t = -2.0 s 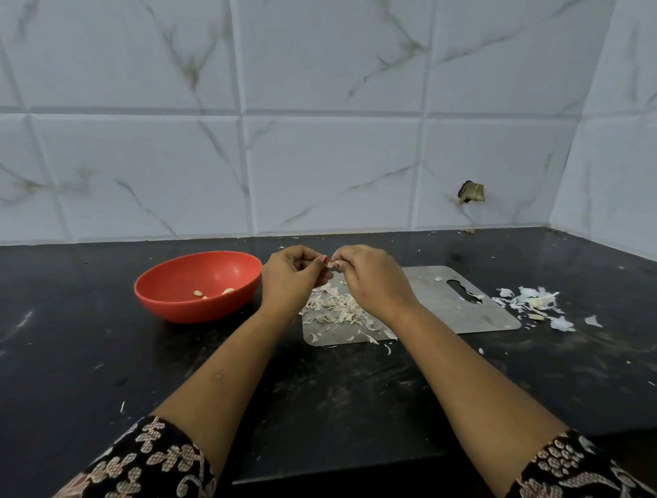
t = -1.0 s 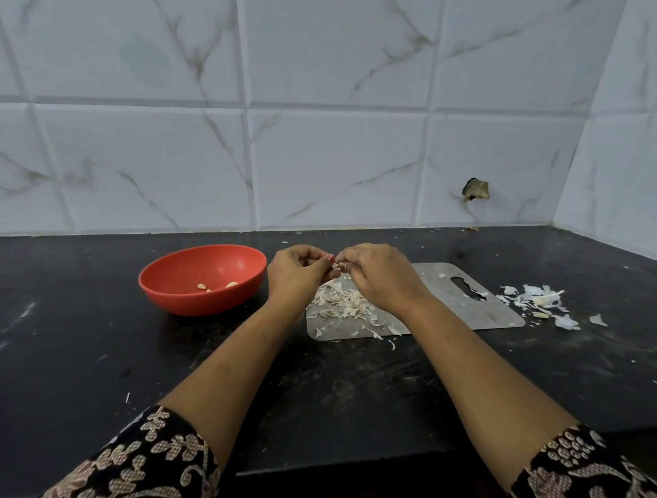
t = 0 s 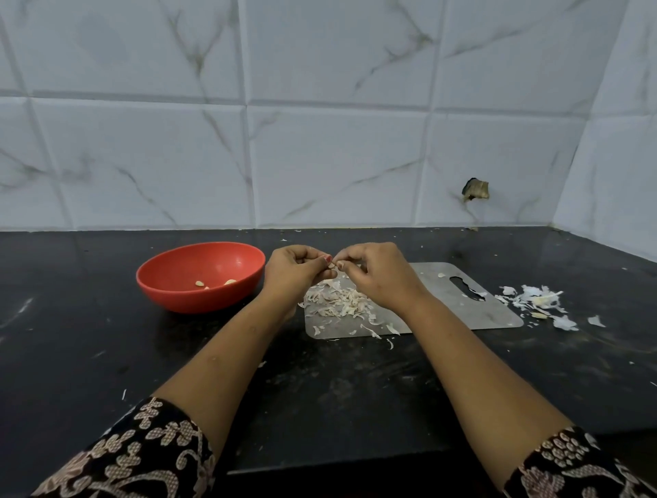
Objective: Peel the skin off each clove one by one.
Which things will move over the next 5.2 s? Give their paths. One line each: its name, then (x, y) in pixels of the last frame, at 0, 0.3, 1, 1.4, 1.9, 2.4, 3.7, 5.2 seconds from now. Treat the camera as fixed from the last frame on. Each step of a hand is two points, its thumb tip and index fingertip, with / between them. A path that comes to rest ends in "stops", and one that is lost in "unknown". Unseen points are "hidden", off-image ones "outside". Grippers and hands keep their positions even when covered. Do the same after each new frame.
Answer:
small garlic clove: (333, 266) (334, 268) (333, 264) (337, 259) (335, 258) (338, 258) (335, 255) (342, 247)
left hand: (327, 259)/(329, 261) (328, 262)/(330, 265) (327, 261)/(329, 261) (332, 253)/(336, 254) (329, 252)/(332, 253) (333, 252)/(339, 253) (334, 255)/(331, 249) (336, 239)/(348, 254)
right hand: (339, 261)/(330, 261) (341, 262)/(331, 265) (339, 257)/(336, 262) (360, 256)/(355, 261) (344, 261)/(338, 267) (340, 256)/(334, 265) (338, 253)/(333, 259) (344, 247)/(339, 254)

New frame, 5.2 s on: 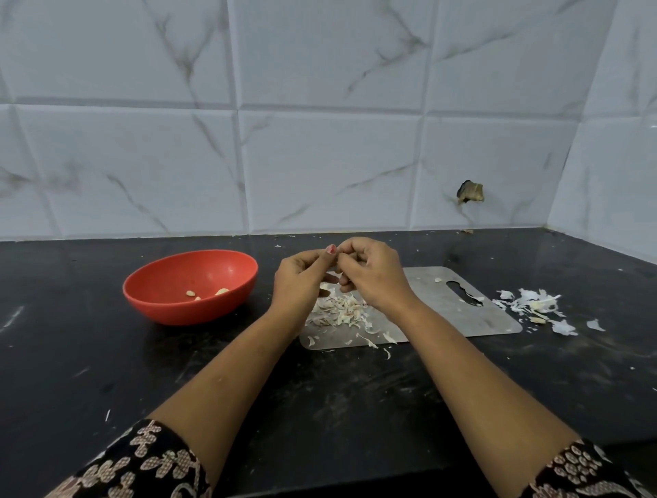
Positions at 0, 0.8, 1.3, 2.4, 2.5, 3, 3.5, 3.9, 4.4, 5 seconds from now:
left hand: (330, 246)/(342, 261) (330, 258)/(331, 259) (331, 265)/(341, 260) (333, 260)/(335, 264) (334, 261)/(336, 265) (333, 259)/(337, 260) (328, 257)/(335, 264) (327, 257)/(332, 261) (324, 257)/(332, 259) (329, 252)/(326, 234)
right hand: (338, 254)/(333, 261) (337, 271)/(339, 267) (337, 259)/(337, 257) (340, 267)/(337, 255) (340, 264)/(333, 253) (337, 258)/(334, 252) (336, 262)/(331, 254) (337, 260)/(331, 252) (336, 258)/(329, 250) (334, 252)/(330, 245)

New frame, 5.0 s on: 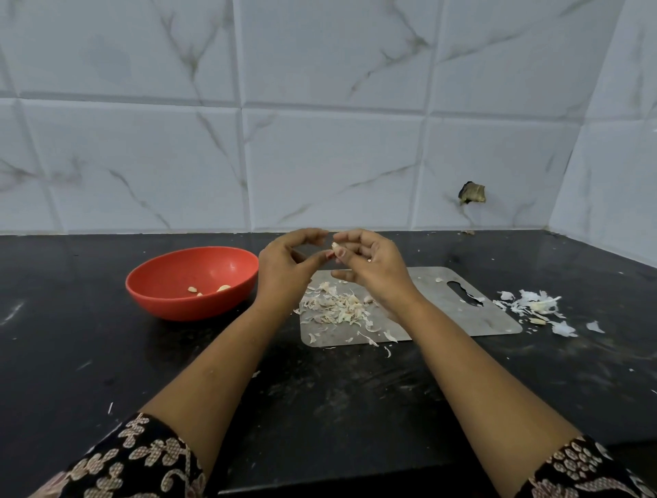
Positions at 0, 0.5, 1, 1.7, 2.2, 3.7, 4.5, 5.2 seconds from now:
small garlic clove: (336, 246) (337, 253) hidden hidden hidden hidden (335, 267) (338, 260)
left hand: (331, 250)/(328, 232) (327, 253)/(328, 254) (336, 253)/(327, 280) (321, 249)/(322, 280) (329, 250)/(326, 271) (327, 240)/(326, 267) (330, 256)/(336, 272) (338, 263)/(344, 263)
right hand: (336, 250)/(333, 243) (335, 256)/(328, 271) (339, 263)/(335, 279) (337, 262)/(331, 272) (332, 258)/(328, 279) (332, 256)/(326, 274) (339, 265)/(338, 272) (345, 259)/(348, 269)

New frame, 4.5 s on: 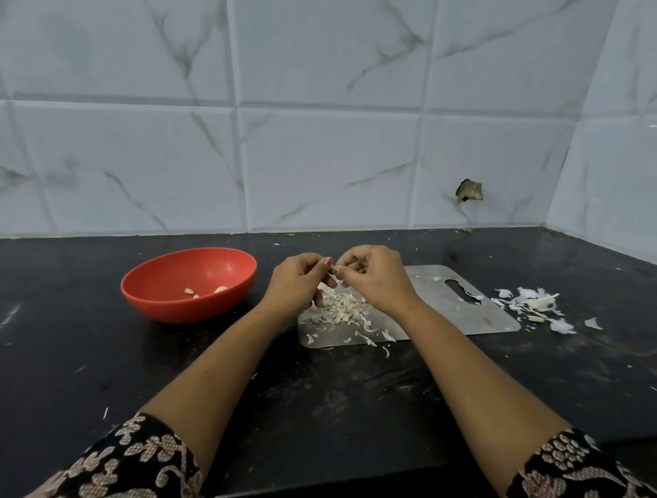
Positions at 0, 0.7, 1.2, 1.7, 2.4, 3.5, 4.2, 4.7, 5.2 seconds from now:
small garlic clove: (333, 267) (336, 260) (331, 259) (333, 259) (334, 262) (331, 260) (332, 256) (334, 258) (333, 250)
left hand: (328, 256)/(334, 273) (335, 263)/(341, 263) (330, 260)/(333, 259) (333, 261)/(337, 261) (331, 263)/(331, 263) (327, 261)/(334, 262) (326, 255)/(330, 258) (328, 256)/(331, 258) (329, 253)/(333, 252)
right hand: (336, 265)/(335, 272) (342, 259)/(346, 269) (332, 263)/(334, 263) (347, 258)/(345, 266) (336, 260)/(333, 267) (337, 256)/(335, 264) (331, 256)/(331, 262) (339, 254)/(335, 256) (339, 248)/(332, 255)

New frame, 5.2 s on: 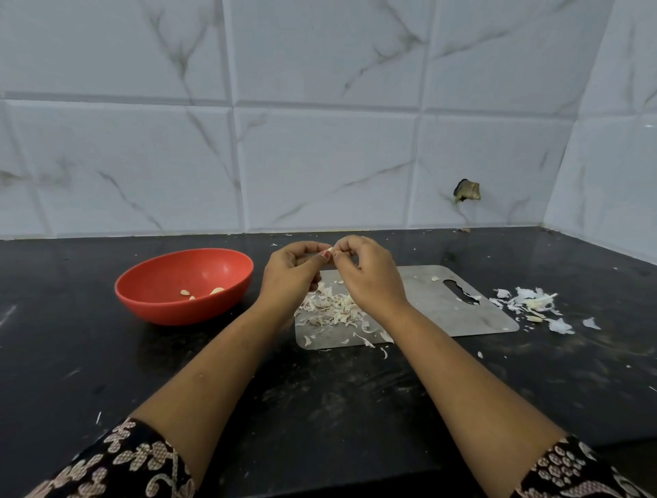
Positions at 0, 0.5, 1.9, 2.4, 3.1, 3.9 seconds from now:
right hand: (337, 248)/(329, 256) (325, 257)/(329, 252) (330, 258)/(333, 251) (329, 263)/(333, 259) (331, 260)/(334, 258) (331, 256)/(325, 260)

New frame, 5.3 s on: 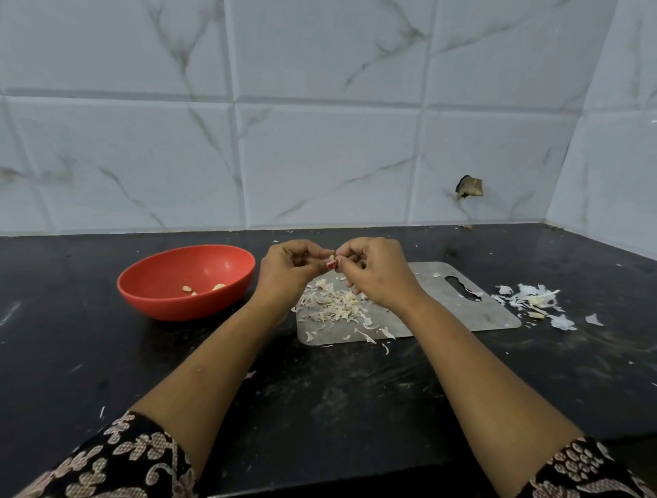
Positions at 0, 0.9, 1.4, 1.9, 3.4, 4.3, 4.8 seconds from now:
left hand: (334, 265)/(332, 258) (327, 257)/(334, 247) (329, 258)/(330, 251) (331, 260)/(336, 263) (342, 283)/(329, 286) (168, 269)/(175, 266) (298, 268)/(306, 254)
right hand: (338, 258)/(333, 264) (349, 256)/(345, 263) (332, 260)/(327, 252) (333, 264)/(337, 264) (367, 240)/(360, 254) (225, 261)/(201, 266) (375, 303)/(360, 300)

